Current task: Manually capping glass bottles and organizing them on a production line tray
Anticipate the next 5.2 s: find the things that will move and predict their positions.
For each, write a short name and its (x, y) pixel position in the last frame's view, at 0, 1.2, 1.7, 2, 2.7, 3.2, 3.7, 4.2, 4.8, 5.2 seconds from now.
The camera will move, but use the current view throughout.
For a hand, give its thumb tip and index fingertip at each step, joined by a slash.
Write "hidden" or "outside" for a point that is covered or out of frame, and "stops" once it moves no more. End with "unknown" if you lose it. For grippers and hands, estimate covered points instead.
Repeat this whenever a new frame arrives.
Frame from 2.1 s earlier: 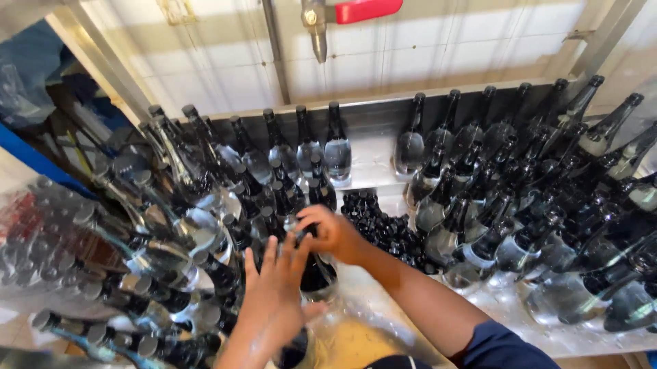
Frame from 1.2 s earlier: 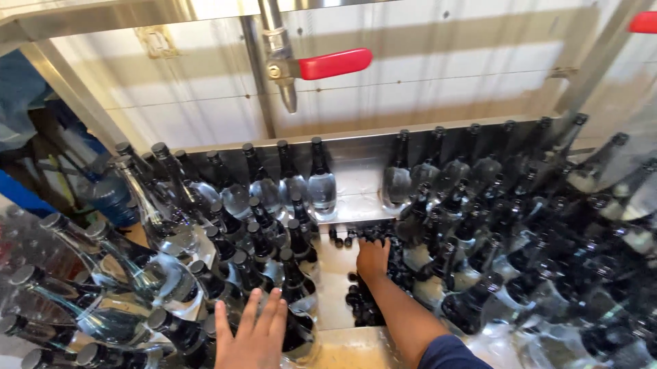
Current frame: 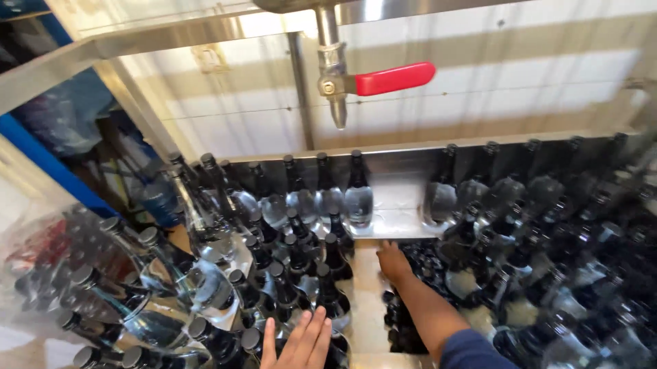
glass bottle: hidden (523, 364) outside outside outside outside outside hidden hidden hidden
glass bottle: (487, 304) (487, 304) (487, 304) (487, 304) (487, 304) (487, 304) (487, 304) (487, 304) (489, 320) (480, 312)
black bottle cap: hidden hidden hidden outside outside (595, 339) outside hidden hidden hidden
left hand: (330, 349)/(330, 321) outside/(421, 357) (430, 363)/(426, 357) outside/(382, 352) outside outside outside/(279, 361) outside/(398, 316) (466, 341)/(442, 286) (454, 333)/(431, 276)
right hand: (386, 260)/(380, 255) (513, 292)/(521, 299) (506, 345)/(501, 339) (575, 331)/(543, 320) outside/(582, 368) (561, 291)/(558, 304) outside/(333, 360) (381, 315)/(374, 299) (483, 244)/(490, 257) (467, 251)/(478, 256)

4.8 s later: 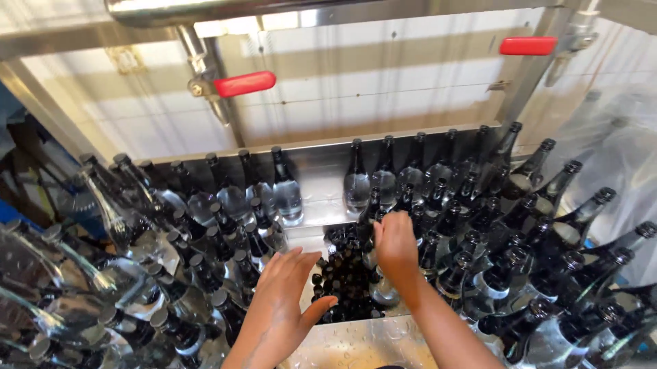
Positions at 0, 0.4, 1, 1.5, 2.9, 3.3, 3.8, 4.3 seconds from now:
glass bottle: (384, 286) (386, 283) (373, 273) (267, 262) (313, 201) (309, 186) (316, 182) (316, 182)
black bottle cap: hidden hidden hidden (380, 227) (355, 122) (334, 135) (312, 148) (312, 148)
left hand: (336, 297)/(322, 256) (325, 292)/(314, 249) (289, 259)/(275, 250) (228, 234)/(226, 223) (284, 262)/(275, 218) (280, 268)/(255, 241) (280, 273)/(258, 250) (279, 281)/(257, 259)
right hand: (377, 222)/(383, 233) (373, 231)/(383, 235) (418, 236)/(407, 207) (383, 223)/(375, 205) (346, 121)/(349, 123) (303, 161)/(311, 157) (323, 224)/(324, 230) (339, 254)/(336, 241)

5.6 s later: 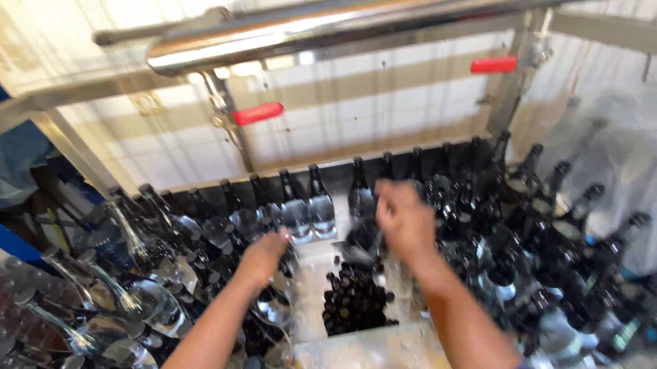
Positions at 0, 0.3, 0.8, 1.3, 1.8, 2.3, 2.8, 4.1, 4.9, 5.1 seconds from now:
glass bottle: (364, 238) (319, 227) (279, 252) (278, 259) (287, 247) (328, 234) (306, 250) (309, 254) stops
black bottle cap: hidden (407, 199) (392, 211) (377, 223) (372, 210) (344, 177) (300, 216) stops
left hand: (288, 228)/(284, 236) (267, 220)/(270, 216) (237, 269)/(222, 247) (235, 265)/(221, 247) (274, 281)/(240, 233) (280, 284)/(256, 247) (284, 296)/(263, 266) (281, 299)/(264, 276) (284, 303)/(277, 278) (284, 303)/(277, 277)
right hand: (381, 202)/(380, 190) (406, 178)/(390, 182) (373, 185)/(388, 223) (374, 199)/(364, 227) (371, 195)/(367, 213) (329, 179)/(336, 176) (292, 222)/(291, 223) (356, 245)/(351, 236) (368, 211)/(372, 203) (369, 205)/(373, 198)

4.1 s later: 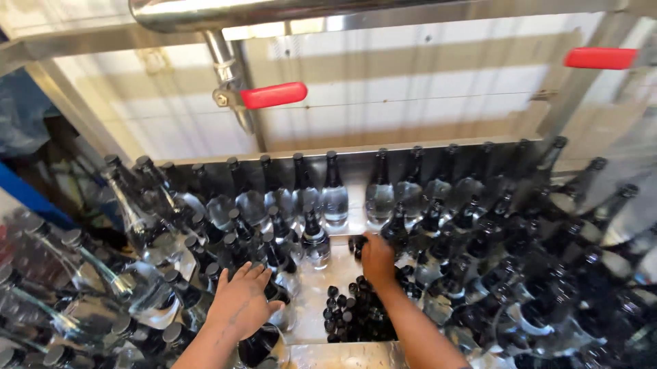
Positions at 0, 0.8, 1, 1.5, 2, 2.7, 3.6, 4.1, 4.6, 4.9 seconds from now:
glass bottle: (394, 232) (389, 242) (388, 242) (389, 247) (337, 231) (296, 252) (333, 261) (316, 282) (315, 267) (315, 267)
black bottle cap: hidden hidden hidden hidden hidden (410, 217) (403, 163) (311, 244) (307, 238) (307, 238)
left hand: (282, 299)/(267, 269) (285, 305)/(280, 273) (286, 305)/(281, 273) (292, 279)/(273, 247) (269, 220)/(303, 226) (243, 258)/(219, 229) (304, 342)/(307, 279) (297, 281)/(273, 254) (302, 284)/(277, 262) (298, 288)/(274, 267)
right hand: (368, 242)/(364, 232) (385, 206)/(391, 197) (388, 201)/(393, 192) (395, 217)/(387, 192) (440, 144)/(420, 124) (408, 178)/(394, 205) (381, 159)/(381, 164) (302, 245)/(310, 240) (335, 235)/(343, 231) (335, 289)/(335, 281)

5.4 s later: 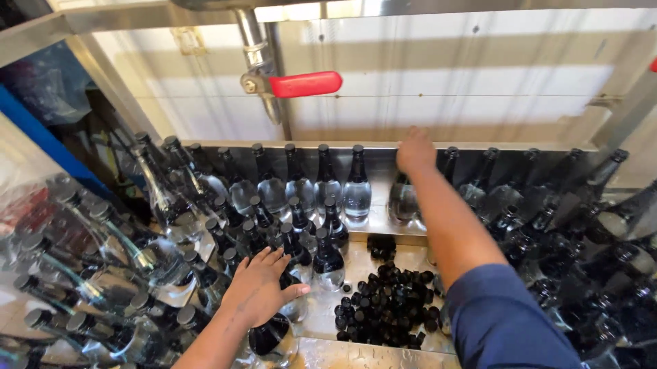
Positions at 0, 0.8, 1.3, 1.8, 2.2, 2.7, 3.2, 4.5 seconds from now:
glass bottle: (403, 195) (382, 213) (322, 245) (308, 283) (347, 285) (313, 316) (314, 305) hidden
glass bottle: hidden hidden hidden hidden hidden (496, 353) (496, 353) outside
black bottle cap: hidden hidden (458, 202) (453, 274) (457, 220) (329, 278) (308, 267) hidden
left hand: (309, 283)/(287, 254) (282, 212)/(293, 222) (251, 213)/(262, 206) (232, 231)/(245, 222) (314, 339)/(297, 299) (307, 317)/(287, 266) (300, 315)/(282, 273) (329, 361)/(341, 292)
right hand: (399, 142)/(413, 131) (449, 130)/(434, 122) (467, 191)/(453, 177) (453, 275)/(456, 245) (464, 177)/(437, 202) (319, 263)/(327, 274) (346, 246)/(340, 251) (527, 288)/(544, 300)

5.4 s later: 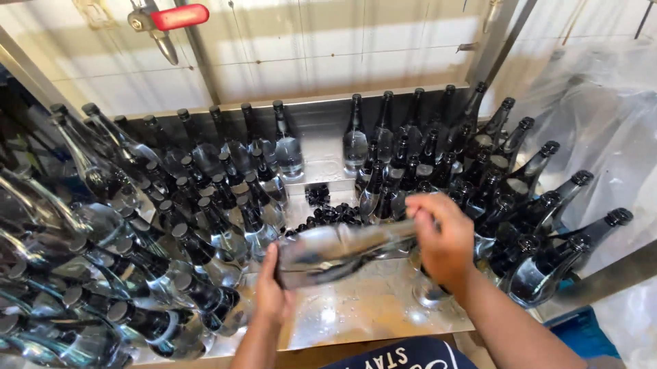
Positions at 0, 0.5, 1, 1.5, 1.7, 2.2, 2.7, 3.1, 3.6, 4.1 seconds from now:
glass bottle: (339, 253) (307, 221) (290, 216) (284, 257) (296, 261) (259, 267) (250, 265) (250, 265) hidden hidden
black bottle cap: hidden hidden (406, 183) (378, 212) (367, 204) (258, 224) hidden hidden hidden hidden
left hand: (274, 246)/(286, 245) (221, 228)/(236, 216) (208, 211)/(219, 204) (252, 331)/(230, 271) (253, 295)/(257, 317) (252, 258)/(229, 210) (217, 273)/(238, 249) (224, 257)/(238, 246) (280, 248)/(258, 208) (346, 280)/(335, 244)
right hand: (422, 210)/(408, 208) (411, 190)/(405, 193) (407, 159)/(387, 170) (373, 199)/(386, 218) (366, 186)/(364, 198) (243, 220)/(249, 217) (277, 230)/(273, 234) (285, 267)/(279, 258) (438, 219)/(443, 231) (436, 242)/(448, 251)

